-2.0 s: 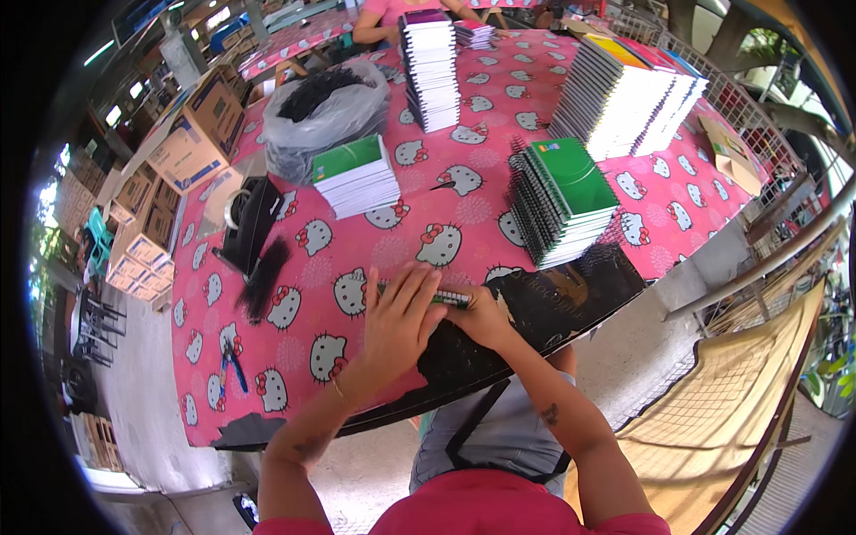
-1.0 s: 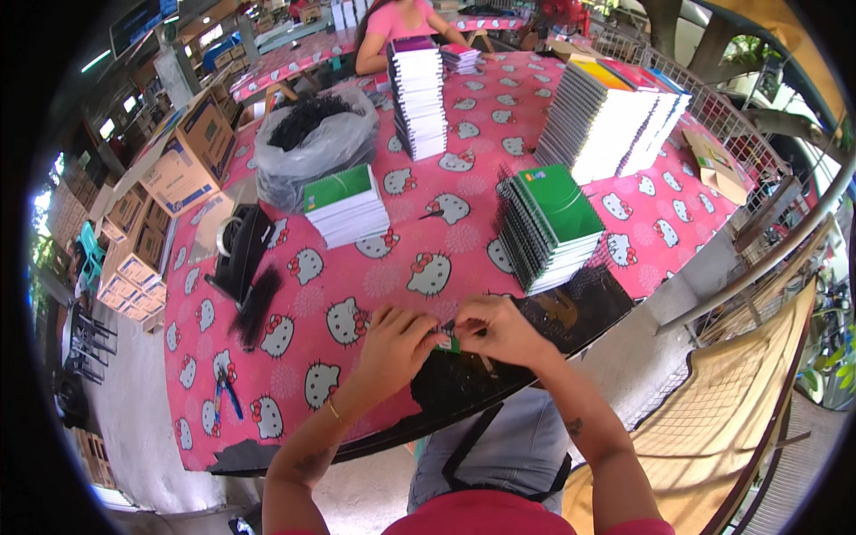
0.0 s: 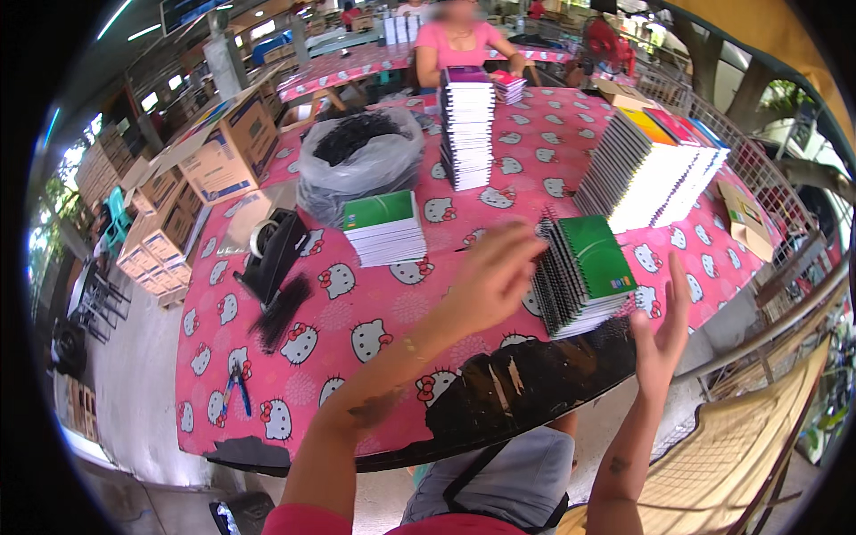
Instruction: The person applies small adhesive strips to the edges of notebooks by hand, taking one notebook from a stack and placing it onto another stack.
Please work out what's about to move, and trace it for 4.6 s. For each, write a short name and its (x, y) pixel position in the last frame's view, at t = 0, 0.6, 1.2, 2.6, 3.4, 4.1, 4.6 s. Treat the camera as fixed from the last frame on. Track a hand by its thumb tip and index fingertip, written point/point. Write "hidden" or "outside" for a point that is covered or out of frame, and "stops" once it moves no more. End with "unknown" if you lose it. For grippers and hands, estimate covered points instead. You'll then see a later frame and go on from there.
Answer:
stack of unbound green notebooks: (383, 225) (368, 223) (367, 229) (358, 235) (389, 302) (404, 309) (396, 306)
left hand: (521, 266)/(539, 239) (345, 218)/(349, 220) (341, 223)/(344, 223) (330, 231)/(335, 233) (413, 309)/(439, 242) (388, 332)/(368, 292) (394, 328)/(394, 308)
right hand: (634, 302)/(676, 261) (381, 261)/(410, 232) (394, 275)/(402, 238) (404, 251)/(416, 253) (432, 316)/(444, 250) (422, 316)/(434, 269) (416, 281)/(439, 270)

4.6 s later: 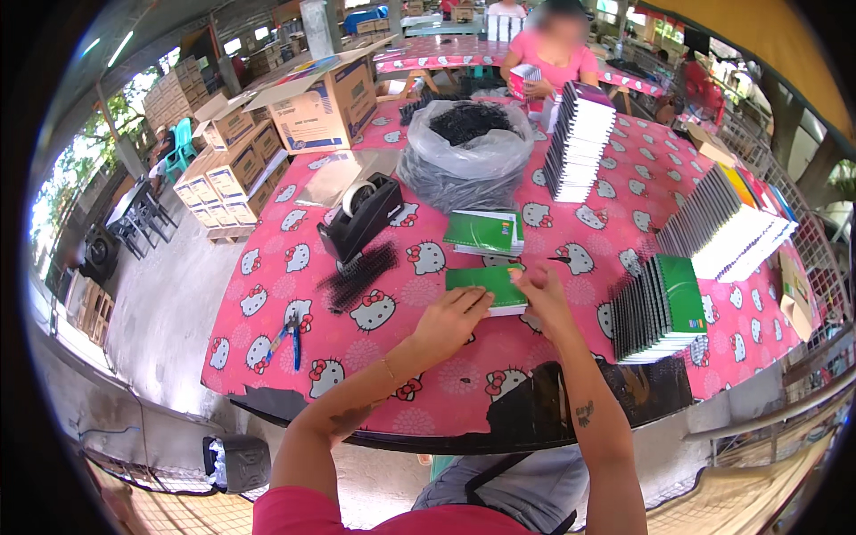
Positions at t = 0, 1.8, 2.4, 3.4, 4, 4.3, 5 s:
green spiral notebook: (487, 285) (519, 362) (511, 360) (503, 364) (496, 372) (500, 362) (493, 363)
stack of unbound green notebooks: (488, 296) (487, 275) stops
black spiral coil: hidden hidden (423, 323) (450, 346) (460, 341) (452, 315) (481, 334)
left hand: (484, 316)/(490, 297) (372, 270)/(367, 261) (429, 326)/(423, 320) (451, 352)/(454, 341) (463, 362)/(468, 342) (491, 385)/(472, 330) (501, 346)/(470, 284)
right hand: (513, 276)/(531, 271) (532, 371)/(540, 359) (523, 371)/(525, 356) (514, 371)/(512, 356) (510, 376)/(507, 360) (507, 365)/(508, 347) (491, 364)/(491, 349)

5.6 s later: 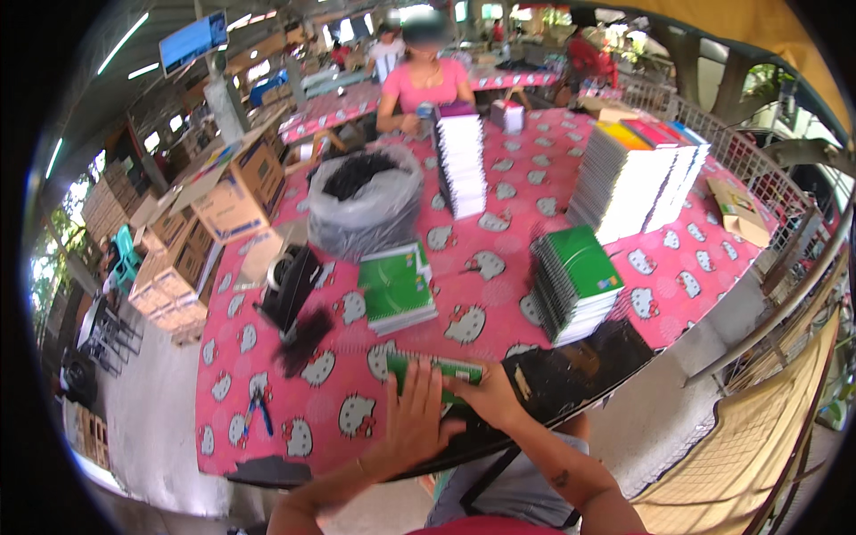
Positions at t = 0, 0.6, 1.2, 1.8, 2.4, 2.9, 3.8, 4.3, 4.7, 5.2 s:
green spiral notebook: (436, 376) (440, 369) (437, 360) (455, 370) (463, 363) (588, 240) (587, 257) stops
green spiral notebook: (399, 297) (399, 297) (399, 297) (399, 297) (399, 297) (399, 297) (402, 288) (454, 371) stops
black spiral coil: (421, 358) (435, 362) (431, 350) (446, 357) hidden hidden hidden hidden hidden hidden
left hand: (463, 418)/(435, 371) (465, 384)/(434, 331) (471, 407)/(456, 358) (456, 365)/(455, 354) (457, 365)/(453, 351) (576, 216)/(570, 193) (404, 319)/(407, 303) (430, 366)/(437, 345) (343, 357)/(329, 332) (359, 359)/(357, 351)
right hand: (444, 383)/(439, 372) (445, 378)/(436, 361) (453, 373)/(444, 359) (476, 366)/(474, 350) (480, 352)/(490, 334) (598, 248)/(604, 209) (570, 287)/(578, 258) (463, 377)/(466, 351) (463, 378)/(465, 366) (459, 377)/(454, 363)

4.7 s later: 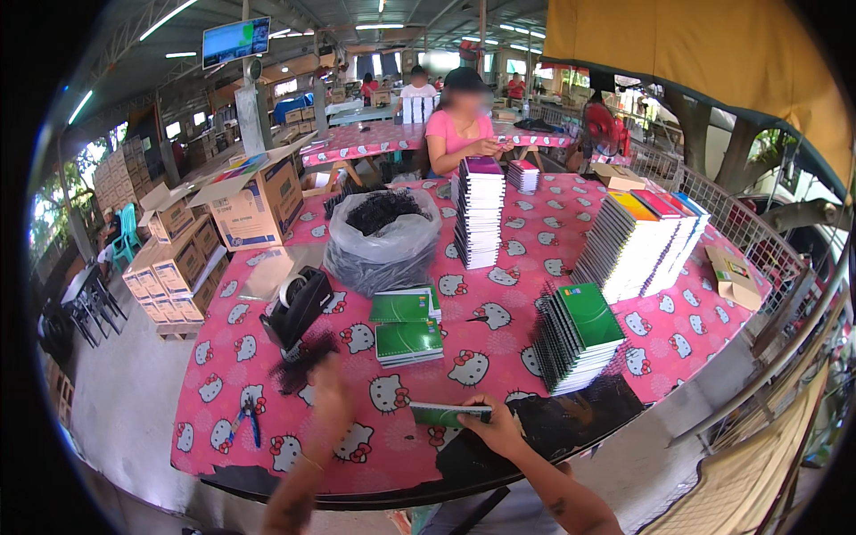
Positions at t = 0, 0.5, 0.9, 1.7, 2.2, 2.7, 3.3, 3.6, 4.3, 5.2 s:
green spiral notebook: (448, 415) (446, 410) (445, 409) (453, 422) (467, 407) (475, 408) (475, 403) (465, 410) (458, 409) (474, 417)
black spiral coil: hidden (357, 384) (356, 409) (394, 413) (424, 384) (451, 387) (468, 387) (461, 399) (454, 396) (468, 410)
left hand: (344, 384)/(335, 358) (362, 388)/(362, 380) (401, 411)/(401, 392) (418, 416)/(417, 404) (453, 419)/(429, 375) (469, 413)/(443, 362) (483, 458)/(468, 404) (480, 473)/(468, 421) (484, 456)/(474, 412) (472, 417)/(470, 405)
right hand: (460, 418)/(462, 407) (457, 416)/(453, 404) (457, 415)/(452, 401) (468, 424)/(463, 413) (476, 410)/(473, 400) (483, 410)/(480, 396) (483, 412)/(481, 395) (469, 424)/(464, 408) (470, 418)/(464, 404) (482, 420)/(484, 405)

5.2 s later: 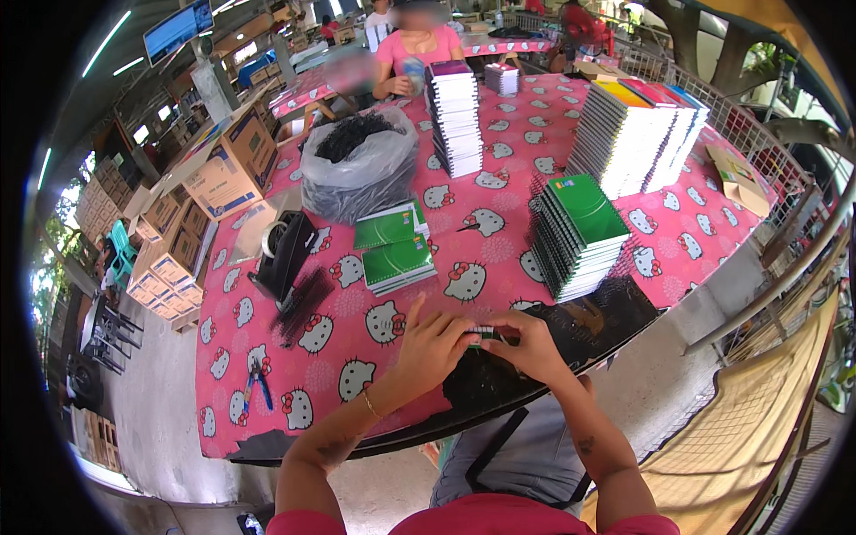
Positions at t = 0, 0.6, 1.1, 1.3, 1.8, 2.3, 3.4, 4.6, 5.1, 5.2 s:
green spiral notebook: (473, 337) (484, 343) (589, 207) stops
green notebook: (397, 259) (397, 259) (397, 259) (397, 259) (394, 257) (414, 260) (463, 337) (451, 339) stops
black spiral coil: hidden hidden hidden hidden hidden (369, 416) hidden (388, 336) stops
left hand: (474, 337)/(469, 324) (476, 346)/(473, 332) (559, 221)/(580, 213) (558, 224)/(576, 217) (395, 285)/(399, 265) (405, 274)/(409, 257) (359, 357)/(355, 341) (401, 339)/(402, 332) (394, 328)/(403, 336) (400, 331)/(406, 337)
right hand: (485, 338)/(485, 321) (492, 335)/(501, 331) (607, 244)/(629, 207) (601, 247)/(615, 212) (645, 293)/(651, 267) (485, 309)/(486, 285) (478, 342)/(478, 328) (465, 344)/(461, 334) stops

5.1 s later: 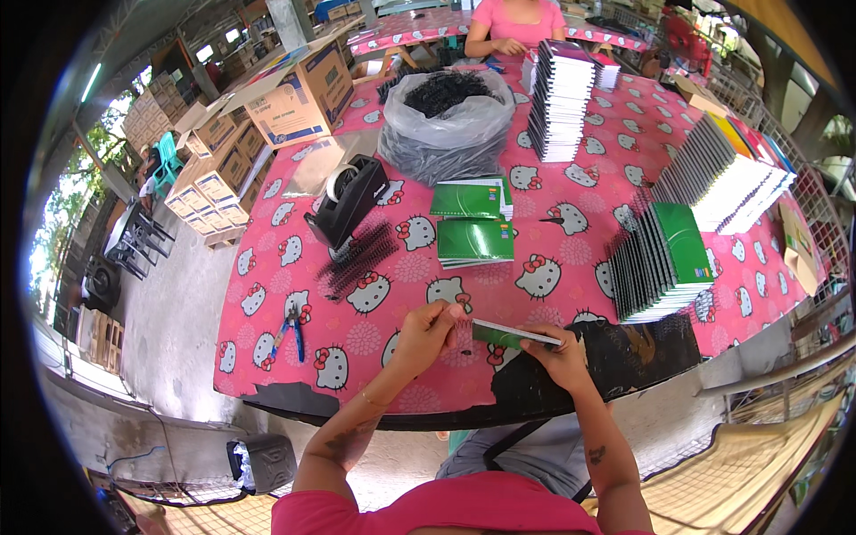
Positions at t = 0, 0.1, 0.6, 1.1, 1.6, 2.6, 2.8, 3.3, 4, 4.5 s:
green notebook: (512, 336) (514, 336) (514, 337) (513, 339) (514, 339) (511, 339) (512, 338) (515, 336) (510, 332) (489, 328)
black spiral coil: (455, 318) (458, 319) (461, 327) (460, 328) (462, 326) (458, 324) (469, 318) (472, 315) (466, 316) (453, 315)
left hand: (457, 309)/(462, 318) (463, 315)/(466, 321) (476, 337)/(476, 321) (474, 325)/(477, 317) (472, 329)/(482, 319) (470, 322)/(471, 320) (480, 324)/(480, 310) (484, 325)/(483, 308) (475, 324)/(476, 310) (470, 325)/(471, 309)
right hand: (522, 345)/(520, 330) (523, 346)/(520, 331) (524, 346)/(522, 335) (523, 347)/(520, 335) (525, 347)/(521, 334) (522, 345)/(521, 333) (521, 346)/(520, 334) (524, 342)/(523, 328) (517, 341)/(516, 328) (487, 332)/(490, 308)

